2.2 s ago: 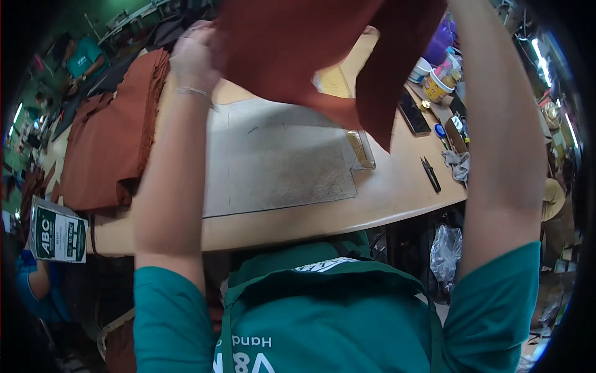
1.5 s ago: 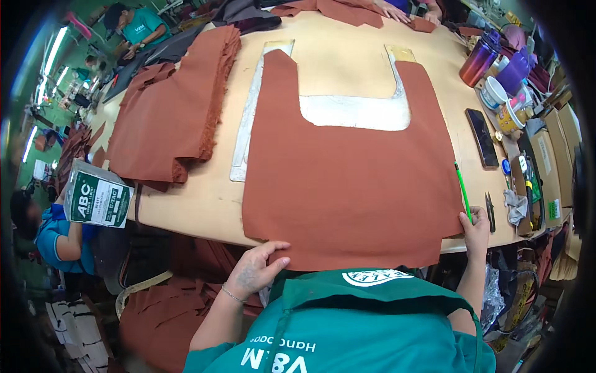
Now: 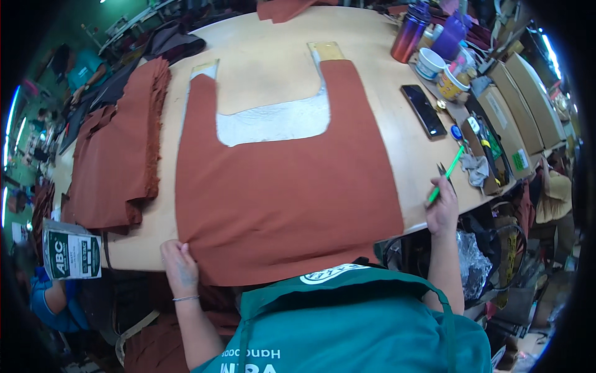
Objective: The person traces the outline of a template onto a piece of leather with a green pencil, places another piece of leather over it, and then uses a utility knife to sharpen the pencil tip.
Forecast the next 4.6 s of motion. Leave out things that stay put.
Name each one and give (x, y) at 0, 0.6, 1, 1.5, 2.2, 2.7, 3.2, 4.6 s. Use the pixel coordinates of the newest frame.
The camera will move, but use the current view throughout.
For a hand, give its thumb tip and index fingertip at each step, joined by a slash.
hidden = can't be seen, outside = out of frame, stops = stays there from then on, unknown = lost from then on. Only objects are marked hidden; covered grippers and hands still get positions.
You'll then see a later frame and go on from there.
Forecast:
rust-brown U-shaped leather piece: (291, 196) (285, 199) (283, 195) (165, 226) (185, 371) hidden hidden hidden
long bright green pencil: (446, 174) (428, 168) (436, 153) (458, 141) (465, 145) (440, 140) (445, 151) (455, 162)
left hand: (183, 246)/(180, 249) (188, 248)/(177, 247) (195, 240)/(190, 232) (95, 296)/(91, 276) outside (196, 272)/(201, 269) (214, 268)/(217, 268) (363, 195)/(362, 189)
right hand: (444, 176)/(436, 179) (414, 160)/(413, 163) (427, 149)/(426, 148) (440, 139)/(432, 140) (436, 140)/(428, 141) (438, 162)/(442, 163) (460, 154)/(462, 150) (405, 192)/(406, 191)

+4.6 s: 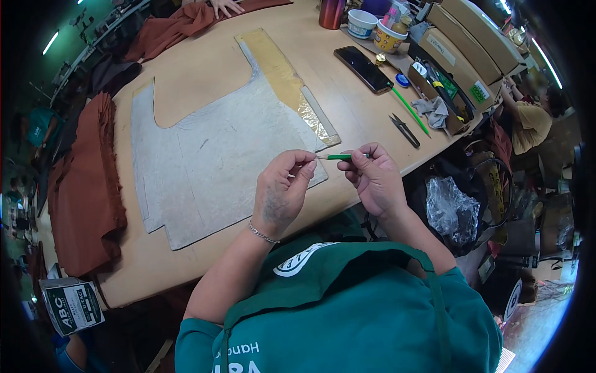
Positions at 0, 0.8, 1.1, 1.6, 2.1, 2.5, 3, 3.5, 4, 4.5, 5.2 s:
short dark green pencil: (337, 157) (335, 177) (333, 180) (344, 179) (373, 178) (292, 165) (312, 192) (297, 186) (300, 179) (305, 186) (307, 186)
yellow and black utility knife: (441, 90) (441, 90) (441, 90) (441, 90) (441, 90) (441, 90) (438, 90) (434, 109) (368, 158) (365, 169) (366, 173)
left hand: (313, 165)/(312, 160) (312, 172)/(311, 174) (313, 170)/(311, 175) (305, 164)/(306, 173) (373, 200)/(376, 191) (298, 171)/(309, 164) (314, 197)/(318, 182) (303, 190)/(307, 177) (302, 184)/(311, 177) (306, 190)/(315, 191) (310, 190)/(319, 191)
right hand: (358, 151)/(360, 150) (354, 173)/(361, 176) (352, 175)/(358, 180) (360, 178)/(367, 183) (388, 180)/(392, 186) (364, 243)/(369, 236) (441, 104)/(449, 103) (444, 107)/(431, 108) (372, 164)/(364, 151) (370, 170)/(359, 172) (372, 172)/(363, 185)

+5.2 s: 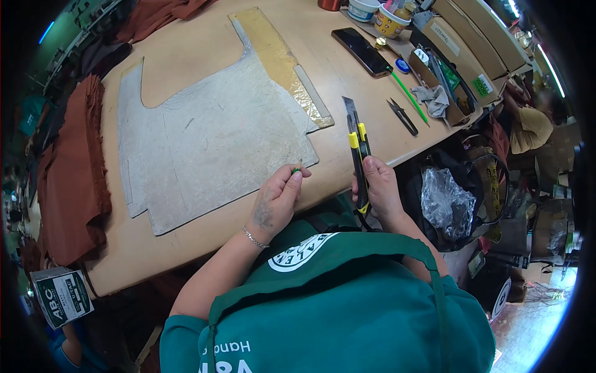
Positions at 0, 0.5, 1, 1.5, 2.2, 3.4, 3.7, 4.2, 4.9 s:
short dark green pencil: (296, 170) (294, 169) (304, 182) (354, 202) (374, 201) (368, 200) (371, 200) (374, 202) (366, 204)
yellow and black utility knife: (359, 159) (348, 177) (337, 195) (374, 226) (392, 228) (391, 227) (390, 227) (390, 229) (395, 225)
left hand: (299, 173)/(309, 175) (309, 178)/(308, 157) (316, 185)/(321, 174) (359, 210)/(353, 211) (379, 213)/(368, 216) (364, 205)/(370, 206) (371, 214)/(368, 213) (373, 214)/(369, 213) (373, 211)/(356, 213)
right hand: (366, 157)/(355, 171) (343, 200)/(352, 168) (341, 217)/(351, 188) (366, 244)/(383, 225) (381, 245)/(395, 227) (381, 245)/(394, 227) (379, 244)/(394, 227) (379, 246)/(395, 228) (382, 241)/(398, 225)

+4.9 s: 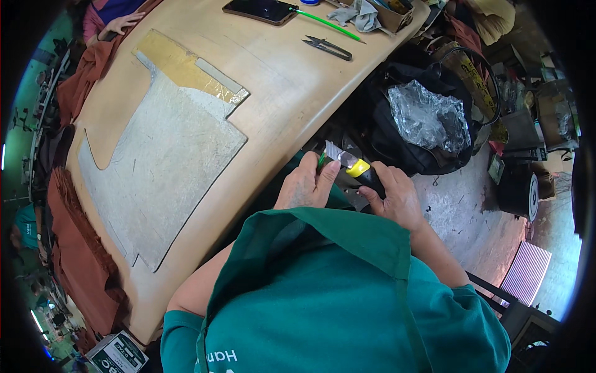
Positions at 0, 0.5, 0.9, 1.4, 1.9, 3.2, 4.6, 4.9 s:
left hand: (332, 163)/(318, 173) (334, 168)/(321, 168) (334, 164)/(318, 172) (320, 160)/(328, 169) (325, 170)/(334, 163) (331, 171)/(323, 172) (334, 164)/(321, 172) (333, 163)/(315, 177)

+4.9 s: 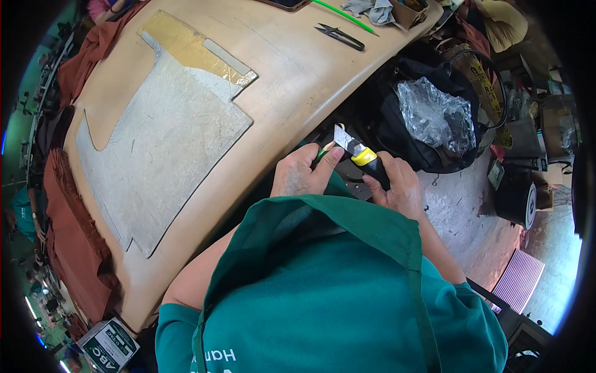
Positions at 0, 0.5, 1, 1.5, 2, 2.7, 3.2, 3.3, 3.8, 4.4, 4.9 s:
short dark green pencil: (323, 152) (328, 140) (329, 139) (324, 148) (321, 140) (327, 141) (327, 144) (324, 150) (319, 147) (322, 141) (319, 149)
yellow and black utility knife: (365, 159) (357, 167) (356, 169) (359, 164) (363, 159) (356, 169) (356, 166) (358, 165) (362, 163) (354, 168) (356, 164)
left hand: (340, 152)/(320, 166) (337, 157)/(327, 162) (336, 155)/(325, 157) (338, 151)/(326, 160) (322, 146)/(321, 158) (327, 158)/(333, 147) (331, 158)/(328, 164) (330, 156)/(323, 166) (340, 162)/(322, 171) (331, 160)/(324, 163) (334, 154)/(321, 166)
right hand: (362, 179)/(379, 155) (359, 188)/(371, 161) (358, 190)/(370, 162) (360, 185)/(373, 159) (363, 180)/(377, 156) (358, 189)/(370, 162) (357, 188)/(370, 161) (358, 187)/(371, 160) (362, 183)/(375, 157) (355, 190)/(368, 161) (357, 186)/(370, 158)

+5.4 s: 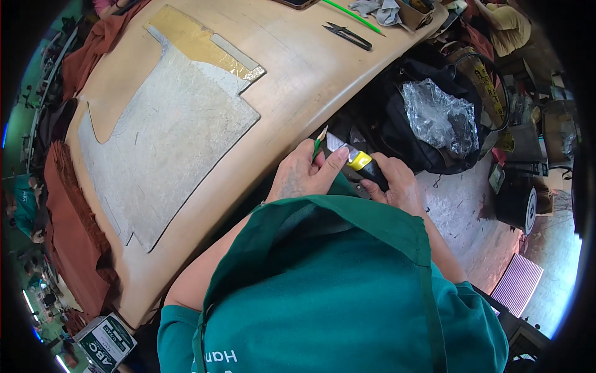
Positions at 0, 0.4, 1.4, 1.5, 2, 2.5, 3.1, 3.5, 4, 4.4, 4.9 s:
yellow and black utility knife: (361, 162) (356, 167) (357, 163) (354, 163) (356, 163) (368, 153) (356, 164) (357, 158) (356, 161) (354, 163) (369, 149)
left hand: (340, 152)/(324, 165) (334, 151)/(324, 162) (318, 147)/(324, 141) (316, 150)/(321, 140) (326, 150)/(319, 144) (332, 149)/(317, 158) (332, 150)/(322, 151) (335, 145)/(316, 157) (341, 148)/(316, 161) (331, 149)/(314, 159) (334, 150)/(311, 165)
right hand: (361, 184)/(374, 156) (357, 189)/(369, 160) (360, 184)/(370, 156) (357, 185)/(367, 156) (358, 184)/(370, 156) (366, 174)/(382, 149) (357, 186)/(369, 157) (359, 178)/(374, 152) (357, 183)/(369, 156) (355, 184)/(366, 156) (367, 168)/(383, 146)

